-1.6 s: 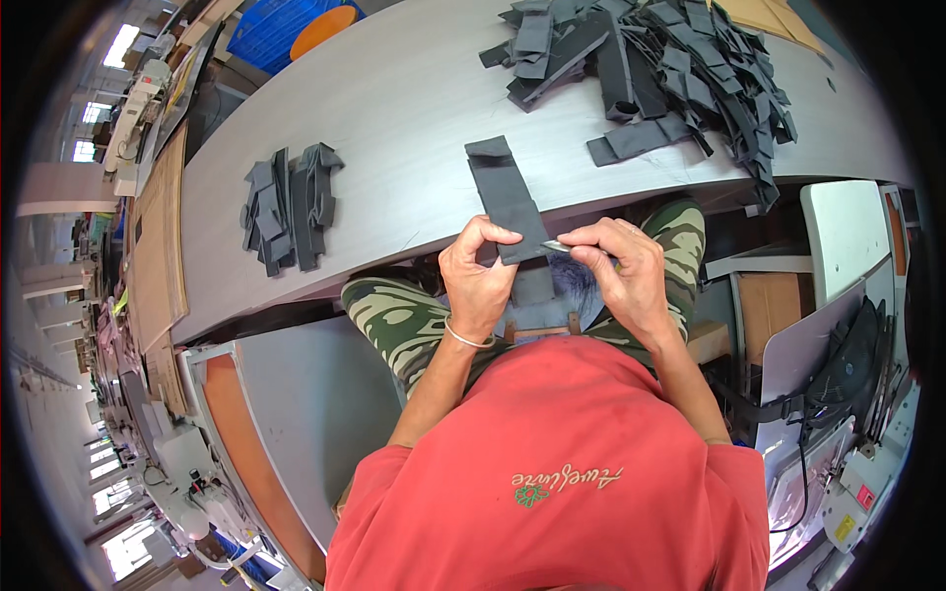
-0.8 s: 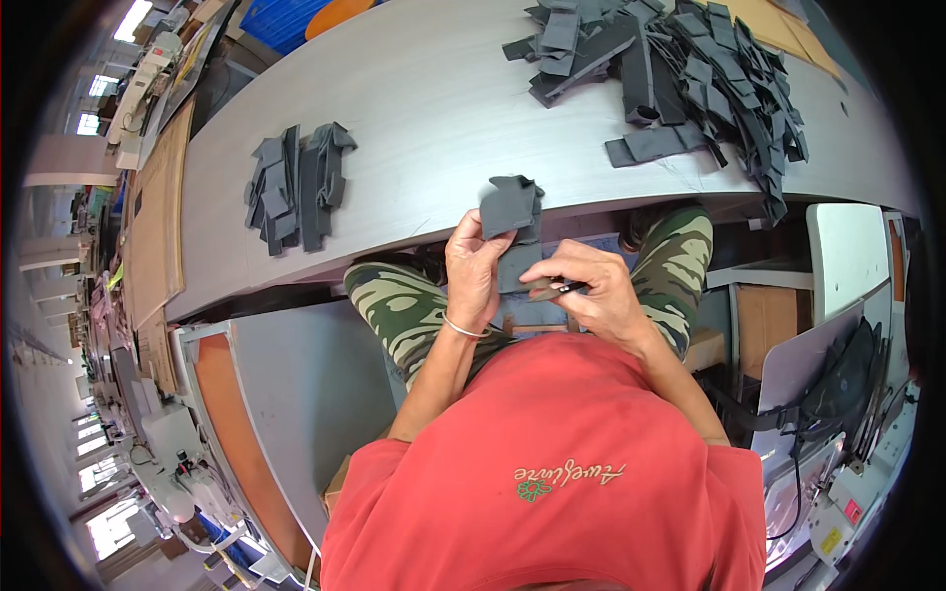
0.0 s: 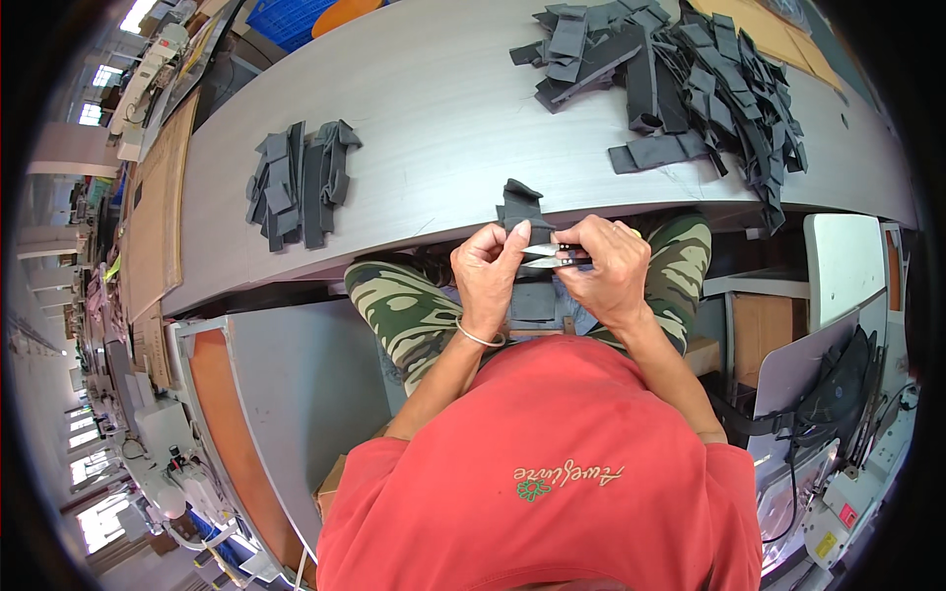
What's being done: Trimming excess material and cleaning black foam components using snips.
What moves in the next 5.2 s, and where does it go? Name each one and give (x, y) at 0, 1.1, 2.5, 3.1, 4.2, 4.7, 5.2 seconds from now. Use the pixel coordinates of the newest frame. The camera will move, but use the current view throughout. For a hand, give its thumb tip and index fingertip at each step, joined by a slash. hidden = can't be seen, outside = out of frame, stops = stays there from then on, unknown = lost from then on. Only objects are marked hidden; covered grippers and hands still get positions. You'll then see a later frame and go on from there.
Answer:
dark gray foam strip with folded tabs: (525, 236) (530, 256) (539, 222) (534, 218) (538, 213) (534, 185) (532, 190)
thread snips with yellow-green ribbon: (556, 256) (565, 237) (582, 266) (564, 228) (579, 218) (586, 199) (574, 199)
left hand: (523, 225)/(511, 257) (518, 224)/(505, 265) (523, 239)/(528, 212) (535, 247)/(531, 229) (542, 258)/(538, 244) (543, 259)/(537, 241) (545, 201)/(525, 164)
right hand: (559, 250)/(566, 241) (574, 245)/(570, 227) (567, 269)/(558, 248) (571, 238)/(567, 215) (563, 228)/(564, 205) (564, 207)/(580, 158) (547, 214)/(547, 176)

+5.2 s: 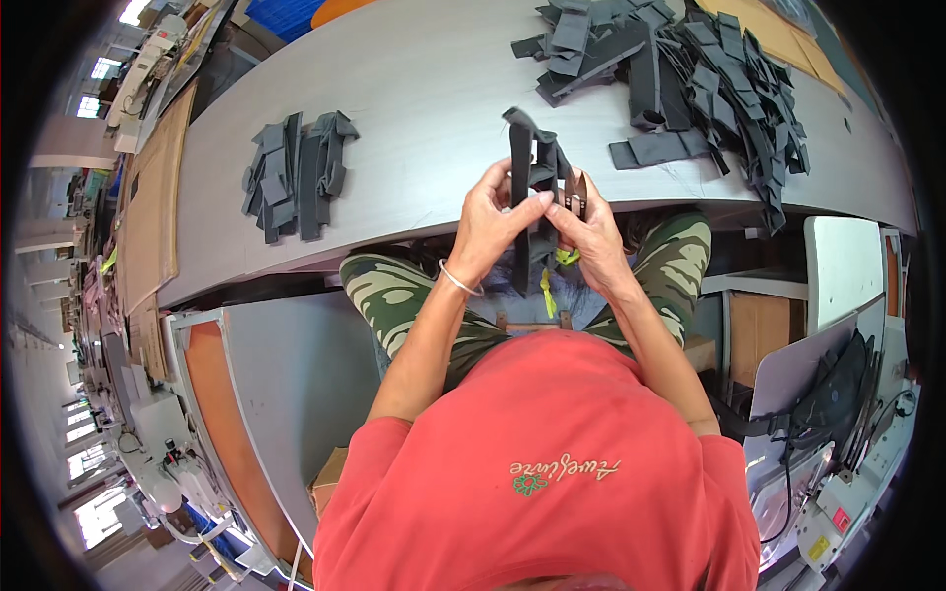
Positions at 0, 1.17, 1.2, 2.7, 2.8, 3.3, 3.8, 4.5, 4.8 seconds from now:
dark gray foam strip with folded tabs: (532, 185) (531, 177) (531, 177) (529, 182) (528, 182) (539, 210) (549, 201) (551, 197) (543, 205)
thread snips with yellow-green ribbon: (575, 195) (565, 201) (564, 201) (578, 180) (565, 192) (565, 208) (577, 212) (591, 222) (589, 221)
left hand: (546, 196)/(526, 158) (543, 171)/(523, 163) (543, 171)/(523, 163) (542, 194)/(526, 161) (542, 198)/(526, 165) (540, 214)/(538, 183) (541, 208)/(563, 203) (554, 228)/(541, 175) (558, 228)/(541, 187)
right hand: (547, 209)/(548, 171) (573, 208)/(568, 197) (573, 208)/(568, 197) (563, 187)/(558, 173) (554, 198)/(553, 178) (564, 216)/(555, 201) (558, 215)/(555, 216) (587, 237)/(572, 189) (585, 234)/(573, 181)

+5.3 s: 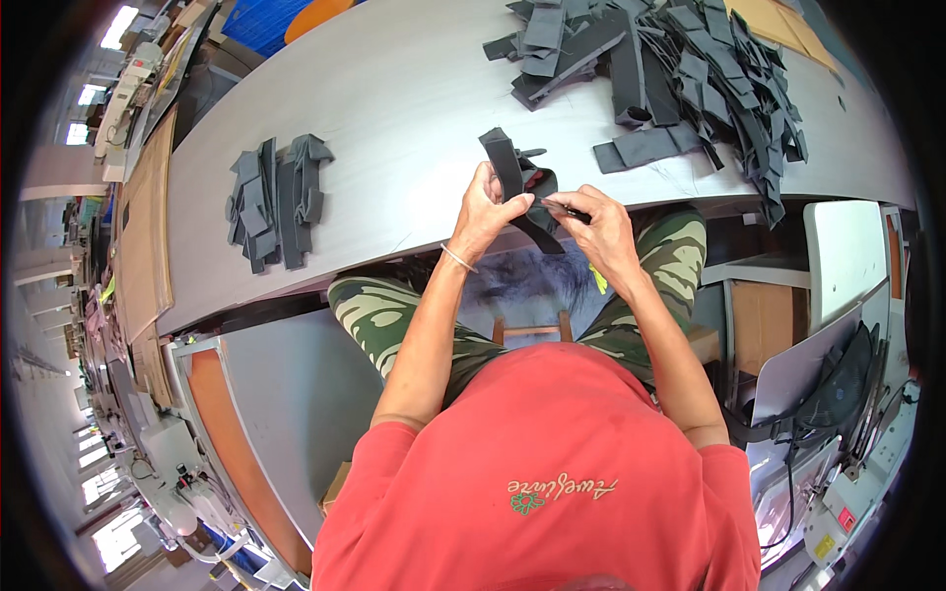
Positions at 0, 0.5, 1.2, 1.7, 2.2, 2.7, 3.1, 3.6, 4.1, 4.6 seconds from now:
dark gray foam strip with folded tabs: (519, 186) (522, 187) (527, 191) (529, 190) (520, 215) (521, 227) (508, 226) (533, 247) (540, 213) (539, 208)
thread snips with yellow-green ribbon: (566, 210) (553, 216) (576, 210) (571, 208) (585, 190) (581, 201) (564, 205) (562, 194) (566, 246) (585, 230)
left hand: (530, 198)/(515, 163) (538, 209)/(521, 171) (541, 201)/(518, 172) (543, 202)/(519, 172) (493, 196)/(521, 187) (505, 206)/(540, 214) (495, 186)/(507, 179) (552, 235)/(539, 183) (538, 222)/(531, 177) (539, 222)/(514, 170)
right hand: (556, 216)/(550, 201) (559, 222)/(561, 207) (576, 217)/(578, 204) (574, 208)/(578, 205) (576, 199)/(569, 179) (564, 234)/(563, 175) (567, 213)/(554, 193) (555, 209)/(543, 178) (550, 256)/(548, 236) (563, 245)/(563, 248)

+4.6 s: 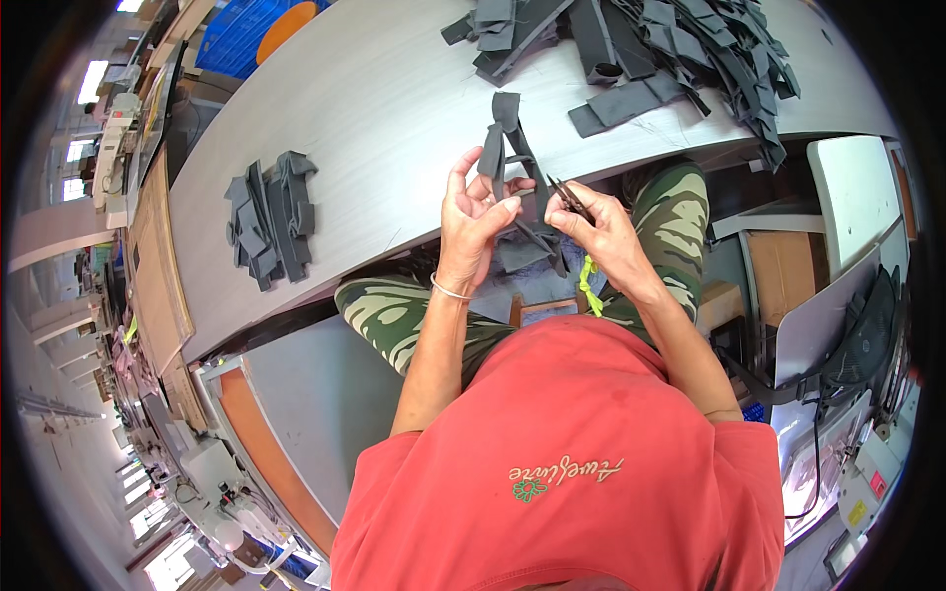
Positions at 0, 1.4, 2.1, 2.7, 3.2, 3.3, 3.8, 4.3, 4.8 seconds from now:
dark gray foam strip with folded tabs: (517, 185) (480, 203) (475, 208) (462, 197) (506, 206) (503, 203) (519, 208) (530, 224) (526, 232)
thread snips with yellow-green ribbon: (569, 199) (531, 208) (526, 212) (557, 182) (549, 195) (549, 197) (552, 190) (585, 184) (549, 200)
left hand: (517, 199)/(487, 151) (517, 231)/(474, 196) (514, 239)/(482, 198) (466, 204)/(437, 168) (492, 200)/(501, 198) (491, 194)/(492, 211) (505, 208)/(474, 154) (492, 200)/(469, 188) (500, 213)/(480, 209)
right hand: (548, 219)/(549, 222) (541, 220)/(542, 210) (533, 223)/(533, 212) (552, 194)/(545, 165) (537, 205)/(524, 167) (541, 207)/(524, 170) (550, 202)/(526, 172) (565, 201)/(551, 175) (545, 223)/(539, 186)

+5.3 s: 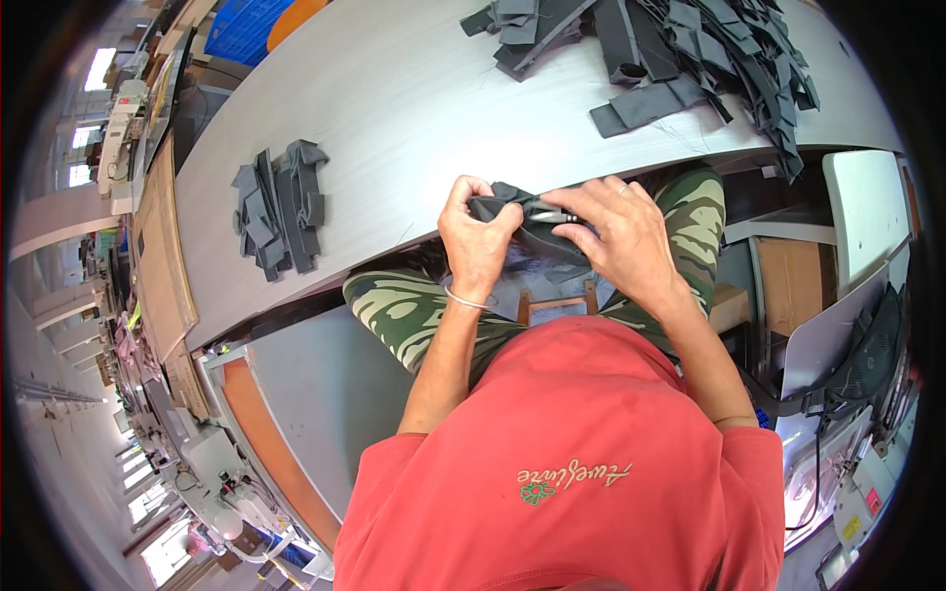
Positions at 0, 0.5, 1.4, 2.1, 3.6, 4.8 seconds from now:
dark gray foam strip with folded tabs: (535, 229) (539, 189) (485, 159) (481, 165) (474, 169) (470, 170)
thread snips with yellow-green ribbon: (550, 211) (604, 134) (541, 187) (535, 184) (511, 191) (507, 188)
left hand: (510, 207)/(488, 207) (484, 189)/(453, 184) (499, 165)/(482, 147) (491, 171)/(492, 152) (477, 179)/(478, 161) (478, 183)/(480, 156)
right hand: (566, 228)/(555, 196) (580, 170)/(572, 146) (540, 196)/(536, 180) (535, 193)/(535, 176) (523, 194)/(520, 188) (525, 187)/(506, 178)

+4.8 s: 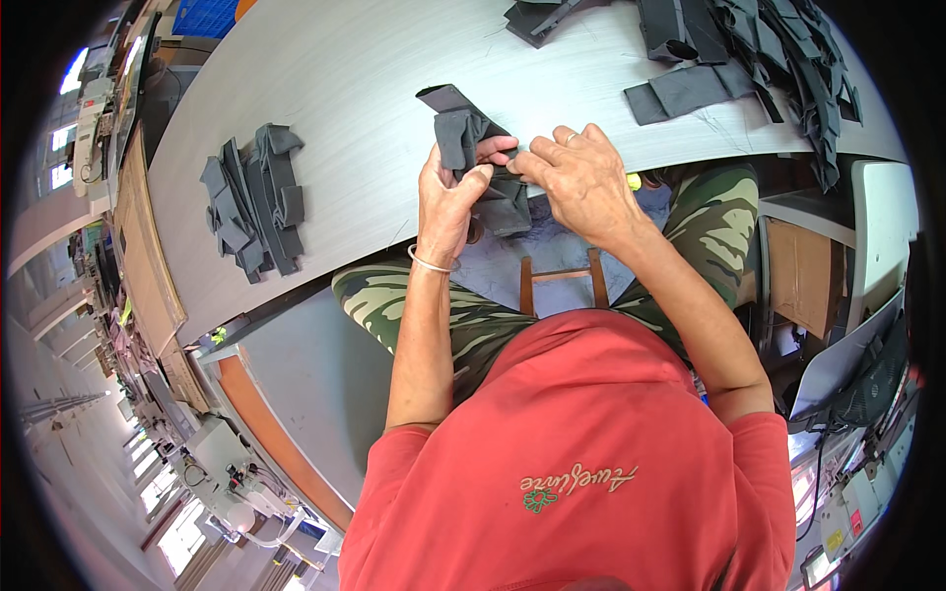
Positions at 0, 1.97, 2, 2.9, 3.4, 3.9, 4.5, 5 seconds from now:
dark gray foam strip with folded tabs: (477, 157) (447, 290) (443, 288) (295, 170) (291, 179) stops
thread snips with yellow-green ribbon: (520, 174) (595, 113) (610, 113) (621, 229) hidden hidden (597, 203) (675, 82)
left hand: (486, 170)/(488, 136) (407, 269)/(450, 254) (402, 269)/(444, 256) (294, 179)/(262, 167) (426, 224)/(418, 162) (430, 274)/(428, 205) (409, 190)/(401, 163) outside
right hand: (542, 175)/(519, 163) (554, 135)/(550, 148) (571, 130)/(564, 145) (607, 232)/(608, 230) (573, 317)/(559, 315) (564, 308)/(549, 311) (590, 209)/(588, 203) (688, 101)/(669, 73)

